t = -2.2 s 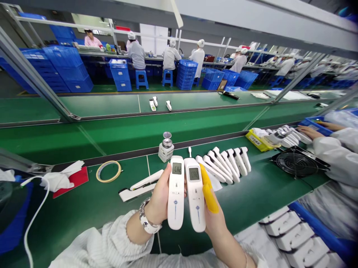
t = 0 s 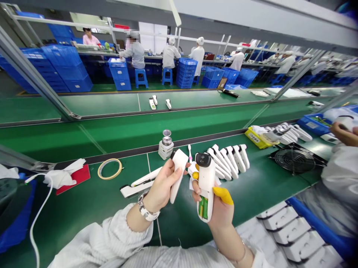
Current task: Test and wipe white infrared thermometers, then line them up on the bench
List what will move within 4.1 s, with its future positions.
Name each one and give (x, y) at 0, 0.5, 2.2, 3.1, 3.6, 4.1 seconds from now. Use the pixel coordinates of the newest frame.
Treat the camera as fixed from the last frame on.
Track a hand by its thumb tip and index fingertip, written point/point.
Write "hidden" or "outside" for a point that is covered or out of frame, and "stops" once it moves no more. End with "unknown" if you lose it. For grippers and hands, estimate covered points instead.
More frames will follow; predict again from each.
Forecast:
white infrared thermometer: (177, 174) (180, 176) (170, 182) (169, 180) (173, 185) (193, 187)
white infrared thermometer: (206, 188) (206, 190) (195, 185) (197, 183) (220, 206) (232, 200)
left hand: (182, 166)/(185, 159) (186, 179)/(182, 159) (170, 157)/(173, 161) (170, 159)/(173, 161) (174, 162)/(177, 166) unknown
right hand: (213, 186)/(204, 169) (215, 187)/(202, 173) (201, 176)/(188, 171) (202, 176)/(190, 169) (194, 203)/(198, 189) (209, 189)/(213, 177)

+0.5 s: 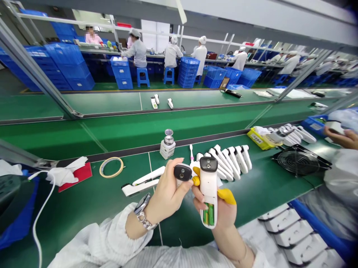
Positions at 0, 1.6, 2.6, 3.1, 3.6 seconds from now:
white infrared thermometer: (182, 176) (172, 182) (171, 180) (175, 185) (195, 188)
white infrared thermometer: (209, 191) (197, 186) (199, 184) (223, 207) (236, 201)
left hand: (188, 180)/(185, 159) (173, 156)/(175, 161) (172, 159)/(175, 161) (176, 162)/(179, 166) unknown
right hand: (217, 188)/(204, 173) (204, 176)/(191, 171) (204, 176)/(192, 169) (197, 204)/(200, 190) (211, 190)/(216, 178)

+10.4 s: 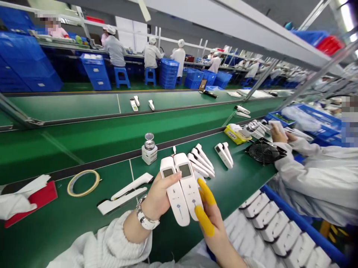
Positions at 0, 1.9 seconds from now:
right hand: (197, 205)/(200, 185) (184, 217)/(189, 187)

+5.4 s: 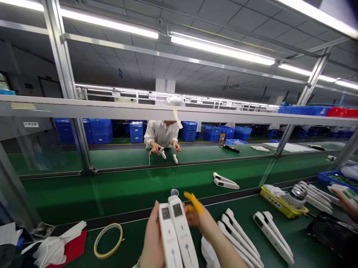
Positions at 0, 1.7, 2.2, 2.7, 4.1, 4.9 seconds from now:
pair of white infrared thermometers: (176, 234) (127, 213) (129, 219) stops
pair of white infrared thermometers: (225, 182) (224, 192) (230, 201) (238, 213) (236, 208) (236, 208)
left hand: (165, 201)/(180, 204) (103, 195)/(124, 191) (108, 197)/(128, 191) (108, 197)/(128, 191) (104, 197)/(126, 189) (105, 196)/(126, 191)
right hand: (188, 194)/(181, 198) (230, 197)/(228, 198) unknown

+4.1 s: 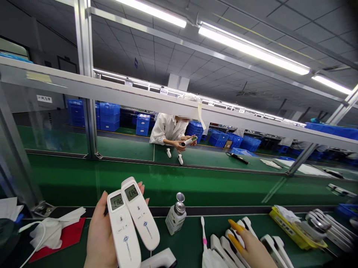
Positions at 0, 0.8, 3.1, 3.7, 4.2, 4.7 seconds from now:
white thermometer with black tip: (158, 261) (158, 261) (173, 160) (180, 164) (177, 171) (171, 169)
right hand: (234, 237)/(232, 233) (224, 223)/(221, 215) (179, 164)/(178, 161) (186, 170)/(182, 166) (179, 175)/(175, 171) (173, 172)/(171, 169)

